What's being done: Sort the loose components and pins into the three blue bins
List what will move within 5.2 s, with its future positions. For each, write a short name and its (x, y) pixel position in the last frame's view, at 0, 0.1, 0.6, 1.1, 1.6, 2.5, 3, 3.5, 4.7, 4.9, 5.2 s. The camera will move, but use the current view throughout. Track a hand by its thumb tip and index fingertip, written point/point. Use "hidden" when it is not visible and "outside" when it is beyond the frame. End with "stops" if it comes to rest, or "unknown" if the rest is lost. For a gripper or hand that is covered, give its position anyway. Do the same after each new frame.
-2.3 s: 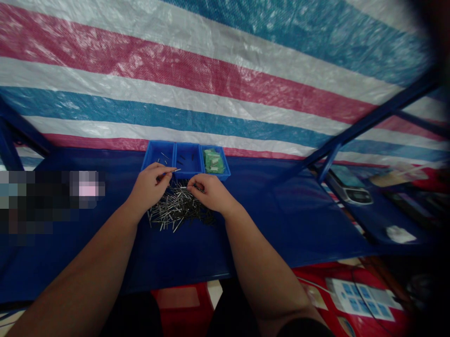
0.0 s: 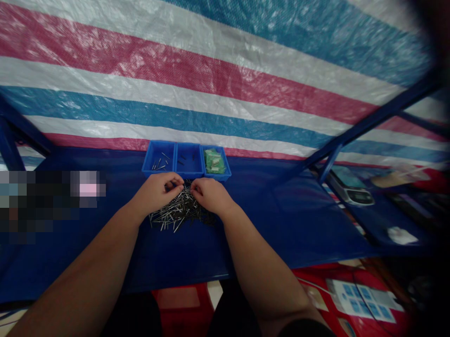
thin silver metal pin: hidden hidden (186, 188) (172, 161) (165, 164) hidden hidden hidden hidden hidden hidden
thin silver metal pin: hidden hidden hidden hidden hidden hidden (186, 182) (166, 163) hidden hidden hidden
left hand: (182, 188)/(183, 186) (183, 190)/(185, 188) (183, 189)/(185, 188) (165, 165)/(164, 165) (167, 165)/(166, 171) (178, 176)/(176, 181) (180, 185)/(182, 183) (167, 167)/(160, 158) (164, 166)/(161, 166) (174, 174)/(172, 174) (181, 184)/(183, 182)
right hand: (195, 190)/(192, 191) (193, 189)/(191, 190) (189, 188)/(188, 189) (191, 185)/(190, 182) (190, 196)/(189, 191) (193, 187)/(191, 188) (194, 182)/(193, 185) (194, 183)/(193, 185) (191, 190)/(190, 189) (192, 189)/(191, 189) (190, 185)/(189, 186)

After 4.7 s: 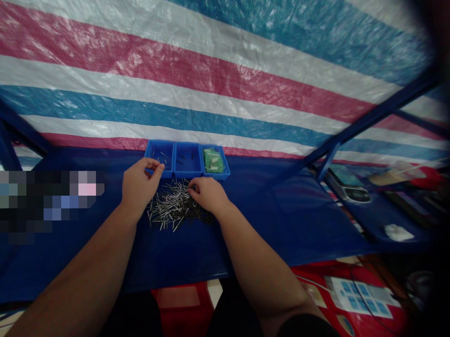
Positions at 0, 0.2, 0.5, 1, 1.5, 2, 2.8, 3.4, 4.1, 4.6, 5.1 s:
thin silver metal pin: hidden hidden (184, 182) (165, 163) hidden hidden hidden hidden hidden hidden hidden
thin silver metal pin: hidden hidden hidden hidden hidden (184, 184) (164, 164) hidden hidden hidden hidden
left hand: (163, 165)/(160, 165) (173, 173)/(171, 173) (180, 183)/(182, 181) (166, 166)/(161, 167) (172, 172)/(168, 178) (181, 186)/(183, 185) (163, 168)/(164, 164) (170, 170)/(170, 169) (176, 175)/(172, 181) (183, 187)/(182, 185) (184, 186)/(184, 184)
right hand: (190, 189)/(189, 188) (192, 188)/(190, 189) (189, 184)/(188, 185) (187, 188)/(185, 181) (190, 190)/(188, 189) (188, 184)/(184, 183) (192, 181)/(192, 180) (191, 181)/(193, 172) (192, 202)/(187, 201) (188, 187)/(187, 187) (185, 183)/(188, 183)

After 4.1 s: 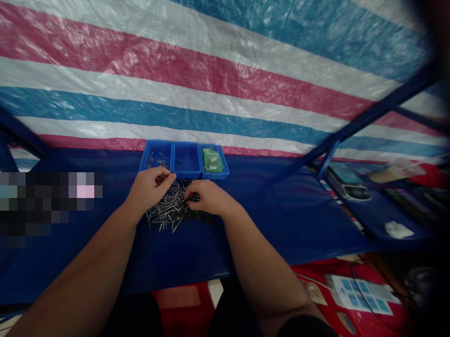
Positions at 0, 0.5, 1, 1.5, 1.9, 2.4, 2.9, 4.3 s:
short black pin: hidden (183, 187) (184, 182) (188, 178) (183, 166) hidden hidden hidden
left hand: (175, 175)/(171, 181) (182, 188)/(181, 186) (182, 186)/(183, 184) (177, 180)/(177, 180) (178, 184)/(178, 184) (180, 185)/(180, 183) (180, 183)/(179, 184) (173, 198)/(180, 193)
right hand: (191, 203)/(186, 201) (186, 187)/(186, 188) (184, 183)/(187, 183) (187, 179)/(191, 179) (187, 177)/(189, 165) (184, 185)/(184, 179) (183, 185)/(186, 187) (193, 201)/(188, 201)

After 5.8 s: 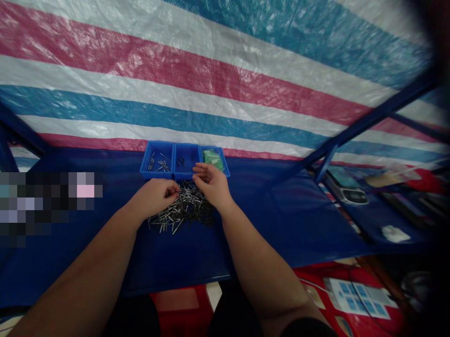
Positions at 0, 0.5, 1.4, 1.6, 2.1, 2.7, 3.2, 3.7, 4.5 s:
left hand: (177, 195)/(180, 192) (174, 199)/(179, 194) (174, 196)/(177, 193) (173, 196)/(178, 194) (173, 195)/(176, 194) (170, 169)/(165, 169) (163, 163)/(159, 164) (164, 165)/(162, 163) (174, 196)/(178, 191)
right hand: (193, 177)/(194, 166) (193, 201)/(192, 199) (186, 211)/(183, 213) (191, 201)/(187, 202) (192, 180)/(190, 177) (191, 181)/(190, 176) (193, 179)/(191, 177) (195, 173)/(195, 173) (187, 220)/(183, 216)

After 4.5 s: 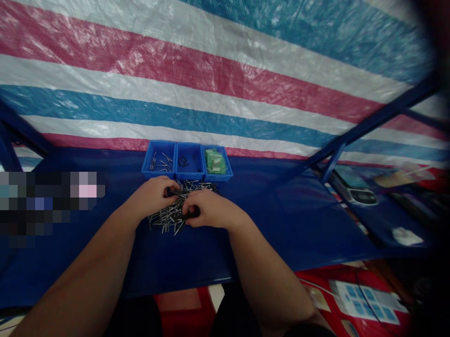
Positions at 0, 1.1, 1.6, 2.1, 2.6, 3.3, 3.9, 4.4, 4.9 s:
thin silver metal pin: hidden hidden hidden hidden hidden hidden (187, 181) (171, 167) (162, 163)
left hand: (175, 196)/(180, 191) (175, 201)/(180, 199) (173, 200)/(179, 197) (173, 197)/(180, 193) (175, 195)/(180, 191) (170, 169)/(163, 159) (183, 187)/(184, 183) (166, 168)/(164, 166) (156, 161)/(152, 160)
right hand: (189, 221)/(185, 216) (189, 210)/(187, 214) (191, 212)/(188, 214) (190, 192)/(187, 193) (193, 183)/(188, 175) (194, 188)/(190, 189) (192, 181)/(191, 182) (188, 198)/(188, 194) (189, 204)/(188, 205)

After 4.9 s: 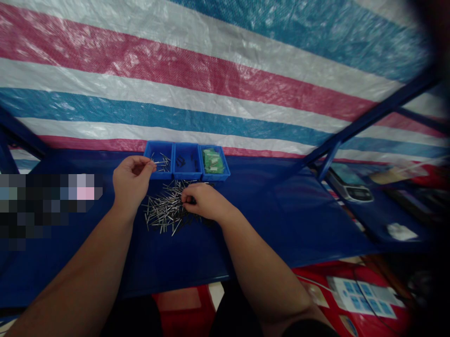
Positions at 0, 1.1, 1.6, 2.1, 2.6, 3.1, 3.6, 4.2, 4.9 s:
thin silver metal pin: hidden hidden hidden hidden hidden hidden hidden (173, 192) (163, 164)
left hand: (154, 162)/(150, 161) (169, 196)/(176, 195) (170, 196)/(176, 196) (170, 196)/(175, 196) (169, 196)/(175, 196) (170, 196)/(176, 193) (168, 195)/(175, 192) (168, 192)/(174, 192) (159, 164)/(152, 165)
right hand: (188, 204)/(186, 205) (181, 201)/(178, 198) (182, 202)/(178, 197) (181, 204)/(179, 203) (183, 202)/(180, 203) (191, 175)/(188, 170) (191, 199)/(187, 198) (190, 200)/(190, 200) (194, 200)/(190, 202)

